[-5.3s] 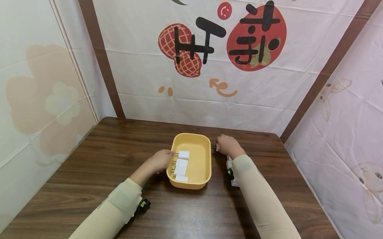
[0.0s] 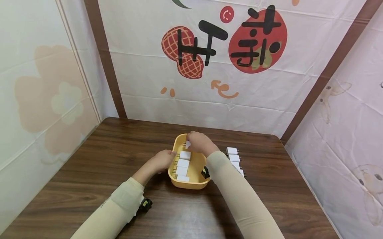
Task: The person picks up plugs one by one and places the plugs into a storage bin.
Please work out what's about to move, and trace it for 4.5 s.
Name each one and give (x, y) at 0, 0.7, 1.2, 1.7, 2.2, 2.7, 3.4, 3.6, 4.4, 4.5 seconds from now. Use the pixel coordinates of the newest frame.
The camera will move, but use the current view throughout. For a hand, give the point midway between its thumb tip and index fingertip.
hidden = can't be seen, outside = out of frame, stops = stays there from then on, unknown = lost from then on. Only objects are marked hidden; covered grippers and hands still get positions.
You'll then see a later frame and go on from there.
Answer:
right hand: (179, 144) (177, 146) (177, 147) (176, 148) (176, 148) (176, 148) (176, 148) (176, 143) (177, 137) (178, 137)

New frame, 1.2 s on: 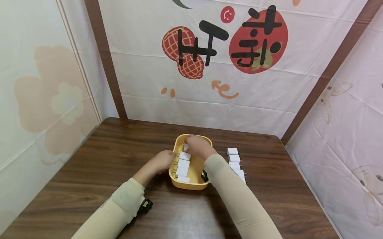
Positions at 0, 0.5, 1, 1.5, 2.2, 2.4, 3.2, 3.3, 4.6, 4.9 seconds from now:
right hand: (177, 147) (177, 148) (177, 149) (176, 148) (177, 148) (176, 144) (177, 137) (178, 137) (194, 144) (198, 149)

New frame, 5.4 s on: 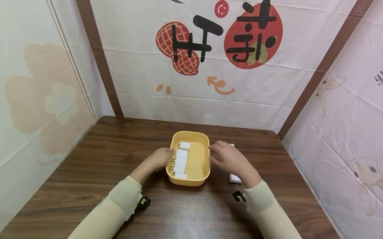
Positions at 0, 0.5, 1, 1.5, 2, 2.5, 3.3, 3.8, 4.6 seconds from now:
right hand: (202, 153) (209, 161) (218, 173) (227, 176) stops

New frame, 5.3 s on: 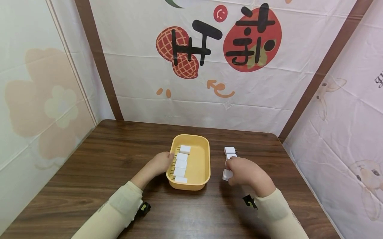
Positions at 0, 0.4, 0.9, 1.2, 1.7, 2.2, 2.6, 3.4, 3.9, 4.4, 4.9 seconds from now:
white plug: (228, 175) (225, 173) (221, 171) (217, 171) (211, 169) (204, 172) (201, 173) (197, 175) (195, 175) stops
right hand: (223, 177) (219, 174) (214, 172) (210, 172) (202, 171) (197, 174) (195, 175) (190, 176) (188, 177) stops

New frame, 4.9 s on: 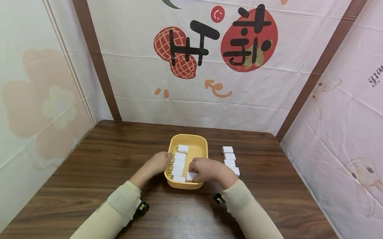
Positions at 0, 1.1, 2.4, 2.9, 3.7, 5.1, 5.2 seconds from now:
right hand: (184, 177) (184, 178) (185, 178) (185, 178) (185, 177) (199, 162) (199, 161)

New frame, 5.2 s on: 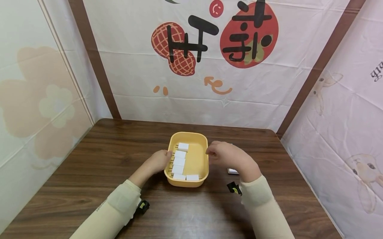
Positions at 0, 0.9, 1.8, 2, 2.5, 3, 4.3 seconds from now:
right hand: (199, 160) (215, 151) (222, 151) stops

